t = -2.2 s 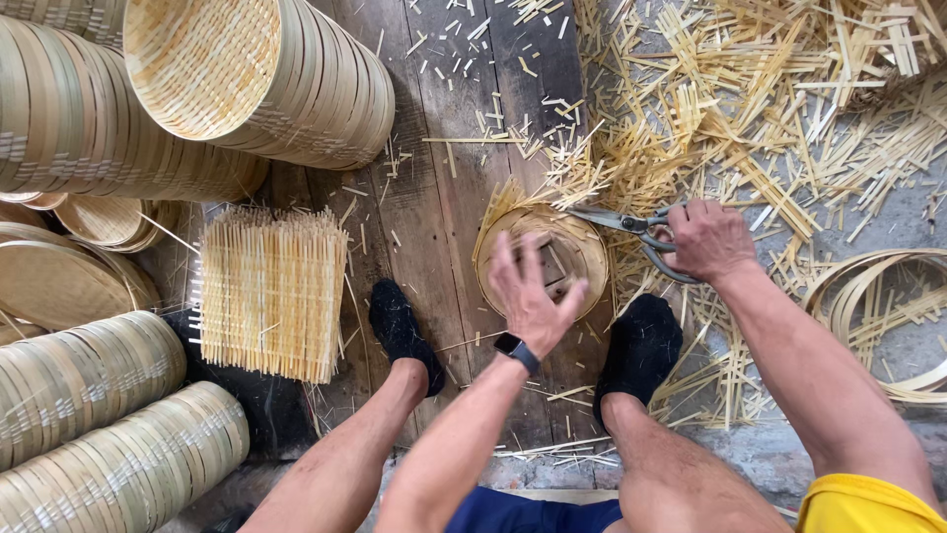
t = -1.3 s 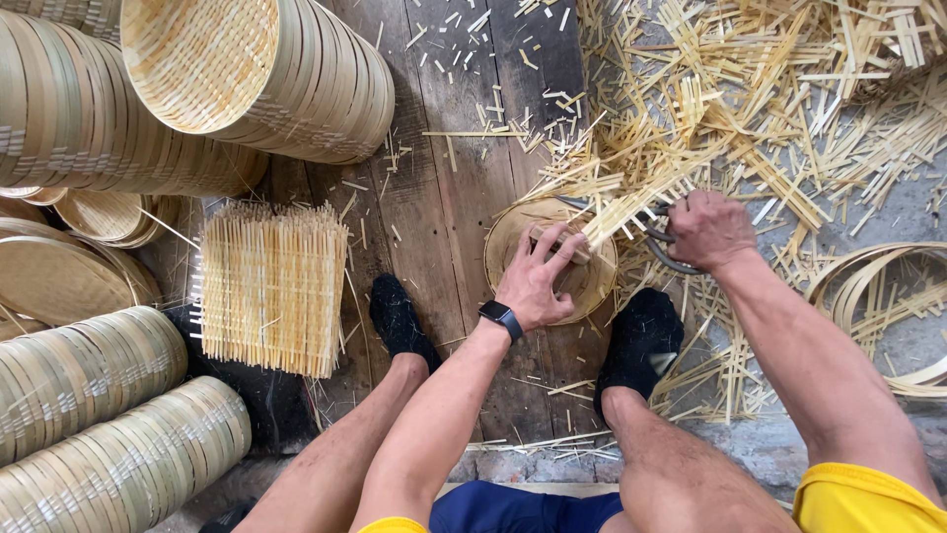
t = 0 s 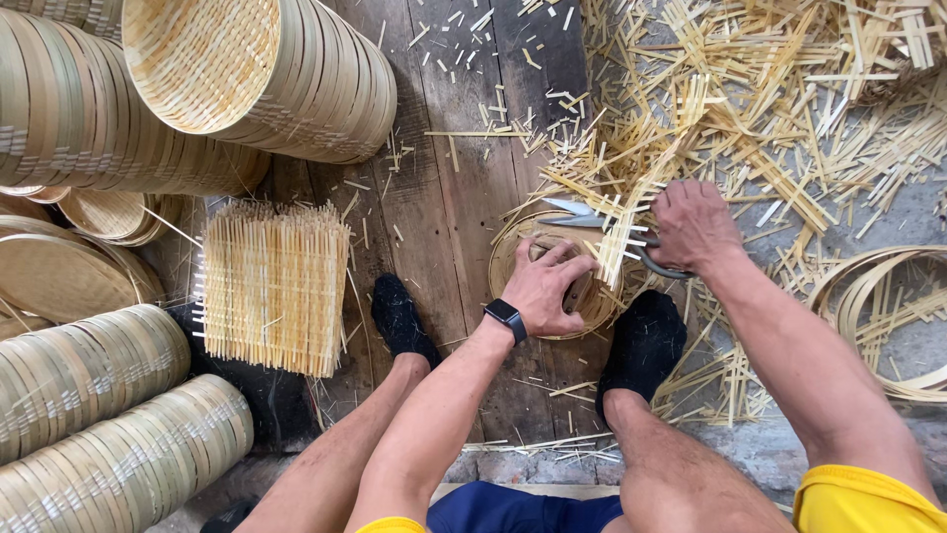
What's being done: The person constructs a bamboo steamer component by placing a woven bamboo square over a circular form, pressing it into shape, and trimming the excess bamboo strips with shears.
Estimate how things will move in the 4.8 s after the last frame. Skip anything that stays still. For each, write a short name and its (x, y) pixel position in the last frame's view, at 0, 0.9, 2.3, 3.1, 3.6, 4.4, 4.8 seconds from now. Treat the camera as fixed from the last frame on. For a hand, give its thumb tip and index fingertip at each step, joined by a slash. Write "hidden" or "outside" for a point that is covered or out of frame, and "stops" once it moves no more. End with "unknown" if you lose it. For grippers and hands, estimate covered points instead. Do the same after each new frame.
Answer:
large metal shears: (614, 224) (747, 212) (721, 202) stops
round wooden form with block handle: (555, 274) (560, 272) (554, 282) (552, 251) (552, 251) (576, 270) (585, 273)
round woven bamboo tray: (555, 277) (560, 274) (555, 283) (553, 252) (553, 252) (575, 228) (520, 243)
left hand: (582, 320)/(595, 264) (582, 312)/(597, 260) (498, 269)/(492, 263) (518, 288)/(528, 290) (514, 287)/(524, 287) (548, 264)/(542, 229) (462, 232)/(474, 210)
right hand: (653, 242)/(684, 216) (716, 227)/(737, 235) (611, 278)/(619, 269) (601, 283)/(602, 289) (603, 285)/(603, 290) (576, 281)/(591, 243) (613, 286)/(587, 260)

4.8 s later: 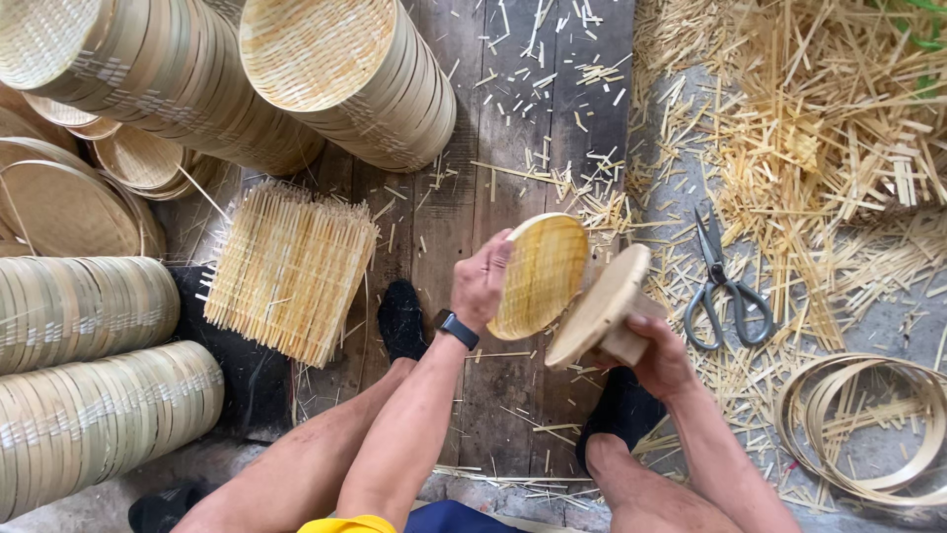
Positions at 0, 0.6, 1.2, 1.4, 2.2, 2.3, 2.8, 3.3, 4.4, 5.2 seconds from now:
round wooden form with block handle: (604, 308) (672, 336) (655, 341) (654, 343) (670, 353) (670, 356) (598, 304) (561, 266) hidden hidden
round woven bamboo tray: (537, 275) (534, 223) outside stops
woven bamboo square: (290, 274) (290, 274) (290, 274) (290, 274) (290, 274) (290, 274) (290, 274) (290, 274) (560, 280) (558, 266)
left hand: (502, 248)/(509, 233) (504, 253)/(513, 250) (488, 200)/(492, 171) (473, 167)/(491, 132) (437, 145)/(448, 101) (438, 152)/(448, 103) (550, 272)/(564, 277) (400, 265)/(372, 227) (524, 363)/(551, 346) (497, 273)/(487, 263)
right hand: (633, 322)/(604, 299) (707, 355)/(684, 328) (687, 364)/(675, 332) (687, 365)/(677, 329) (691, 350)/(676, 323) (688, 347)/(673, 321) (652, 306)/(625, 286) (621, 319)/(610, 316) (645, 300)/(629, 292) (618, 289)/(627, 278)

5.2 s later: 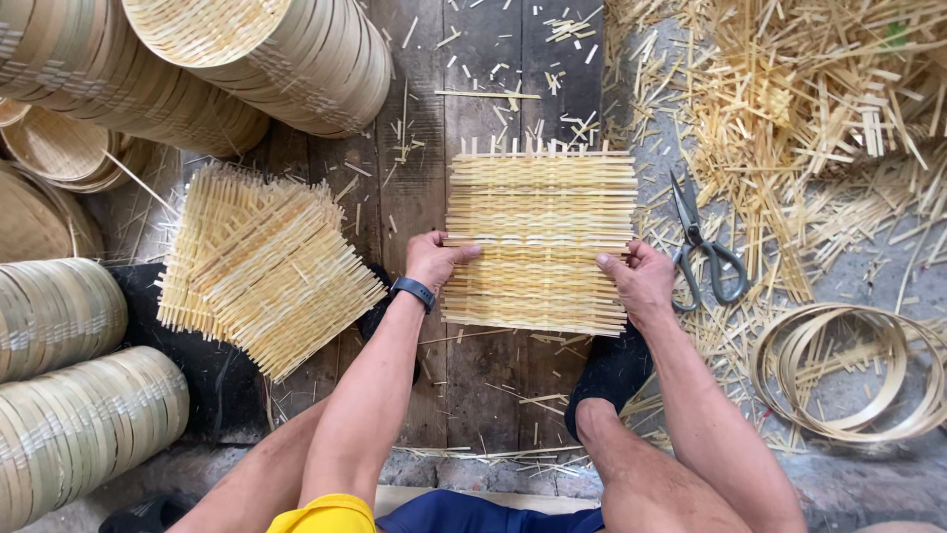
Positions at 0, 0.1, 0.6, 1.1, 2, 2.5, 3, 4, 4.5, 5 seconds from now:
thin bamboo hoop: hidden hidden hidden (891, 383) (685, 274) (567, 357) (561, 529) (530, 305) (525, 273) (483, 237)
left hand: (478, 250)/(467, 241) (478, 250)/(467, 240) (494, 247)/(470, 227) (498, 253)/(451, 222) (526, 272)/(572, 275) (547, 327)/(589, 332) (485, 337)/(535, 387) (386, 241)/(411, 261) (402, 212)/(415, 251) (362, 196)/(383, 224)
right hand: (600, 259)/(609, 247) (600, 258)/(608, 247) (844, 334)/(870, 333) (939, 441)/(945, 443) (766, 319)/(776, 310) (623, 435)/(646, 360) (521, 474)/(525, 460) (727, 261)/(661, 276) (690, 253)/(616, 274) (613, 271)/(577, 306)

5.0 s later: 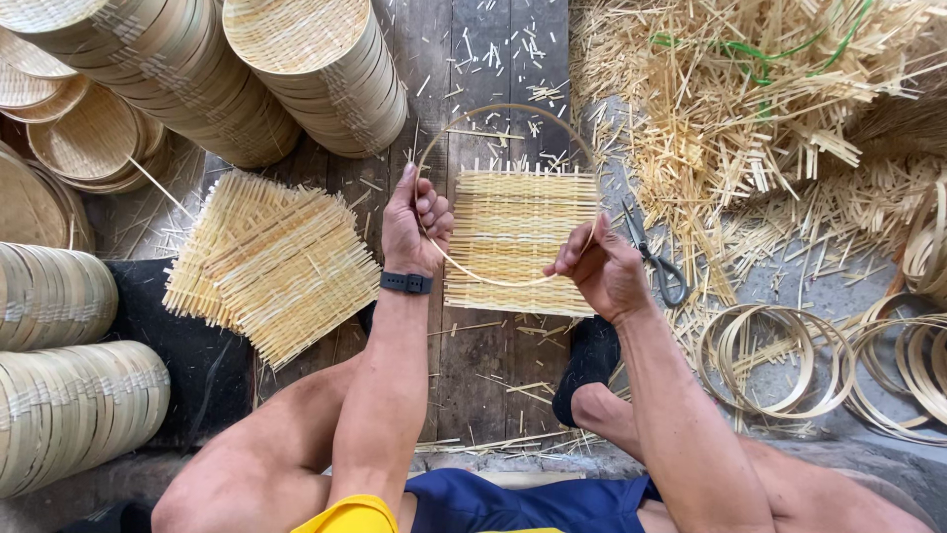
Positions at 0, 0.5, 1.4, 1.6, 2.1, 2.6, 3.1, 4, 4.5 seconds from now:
woven bamboo square: (522, 241) (522, 241) (516, 233) (518, 233) (518, 239) (516, 240) (526, 216) (515, 232) (514, 232)
thin bamboo hoop: (507, 194) (515, 240) (513, 240) (515, 240) (515, 246) (513, 250) (516, 227) stops
left hand: (407, 165)/(424, 187) (454, 218)/(449, 220) (454, 235)/(451, 229) (455, 236)/(450, 230) (458, 238)/(453, 234) (456, 240)/(451, 236) (512, 177)/(514, 171) (509, 173)/(507, 177) (490, 171)/(488, 195)
right hand: (605, 214)/(579, 244) (575, 235)/(579, 230) (570, 237)/(575, 233) (572, 236)/(578, 231) (569, 242)/(576, 236) (568, 245)/(574, 243) (476, 284)/(480, 233) (528, 173)/(524, 186) (512, 162)/(515, 185)

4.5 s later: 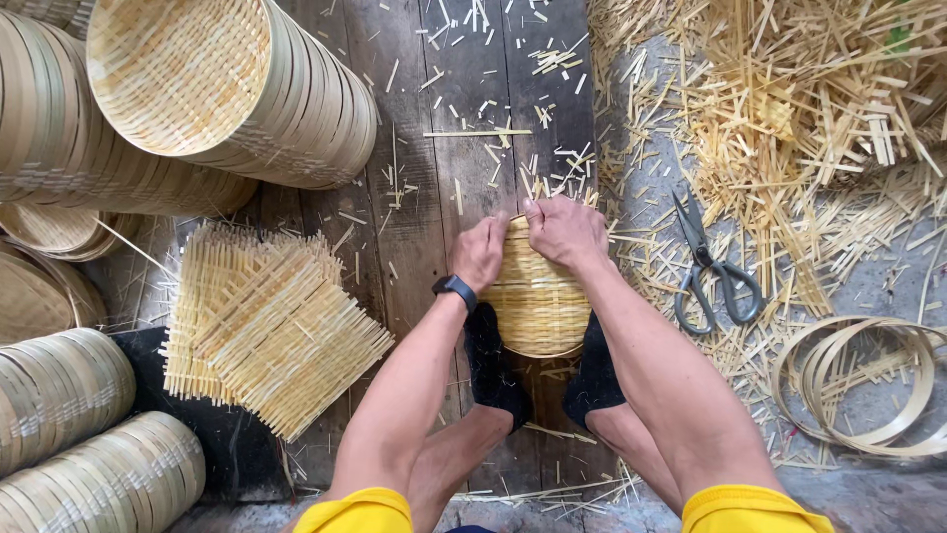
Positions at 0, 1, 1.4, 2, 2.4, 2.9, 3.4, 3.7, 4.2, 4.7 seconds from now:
large metal shears: (703, 261) (681, 263) (678, 271) (689, 324) (645, 307) (627, 287) (607, 278) (626, 283) (619, 280) (615, 285)
round wooden form with block handle: hidden (536, 307) (533, 328) (537, 312) (536, 309) (552, 311) (552, 316) (550, 321) stops
woven bamboo square: (539, 284) (536, 301) (528, 318) (536, 302) (541, 302) (554, 304) (555, 311) (548, 321) stops
left hand: (501, 207)/(505, 227) (505, 353)/(515, 341) (561, 361)/(521, 296) (550, 338)/(569, 285) (568, 335)/(514, 267) (569, 333)/(538, 266) (566, 343)/(548, 272) (546, 352)/(557, 280) (572, 334)/(509, 274) (559, 344)/(520, 274)
right hand: (525, 202)/(535, 224) (732, 334)/(732, 333) (681, 333)/(711, 306) (663, 364)/(682, 357) (643, 341)/(674, 308) (644, 309)/(673, 298) (634, 301)/(665, 290) (658, 298)/(681, 296) (653, 299)/(673, 290) (654, 297)/(669, 296)

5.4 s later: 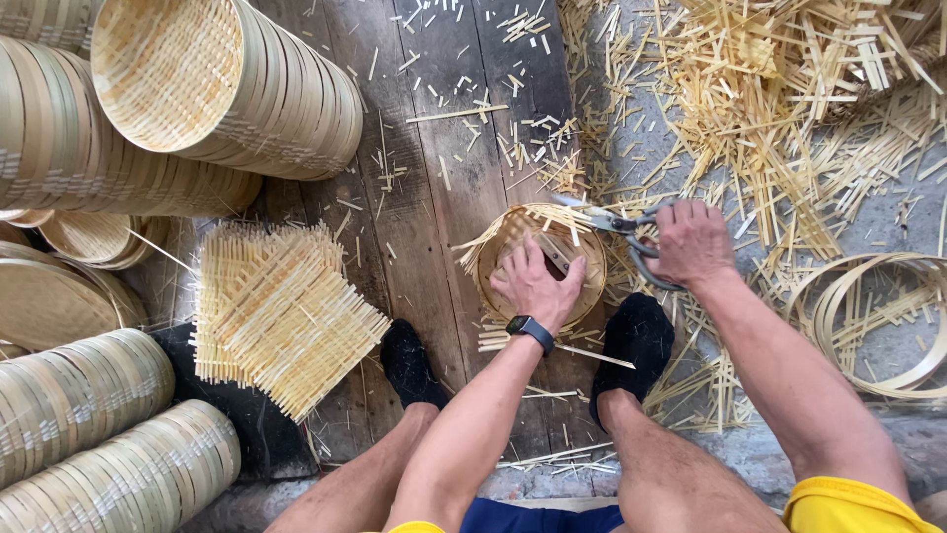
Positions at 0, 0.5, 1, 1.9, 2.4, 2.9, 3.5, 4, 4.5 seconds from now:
large metal shears: (624, 227) (618, 222) (605, 218) (615, 224) (618, 223) (616, 225) (600, 223) (606, 224) (663, 196)
left hand: (584, 264)/(526, 228) (580, 289)/(557, 234) (565, 304)/(575, 255) (565, 296)/(549, 230) (548, 284)/(517, 224) (536, 294)/(547, 228) (534, 294)/(553, 239) (527, 298)/(563, 255) (529, 305)/(564, 262)
right hand: (648, 243)/(674, 226) (640, 237)/(665, 219) (648, 239)/(660, 217) (665, 235)/(667, 221) (649, 233)/(670, 225) (655, 234)/(670, 224) (628, 240)/(649, 213) (631, 235)/(654, 215) (673, 226)/(716, 226)

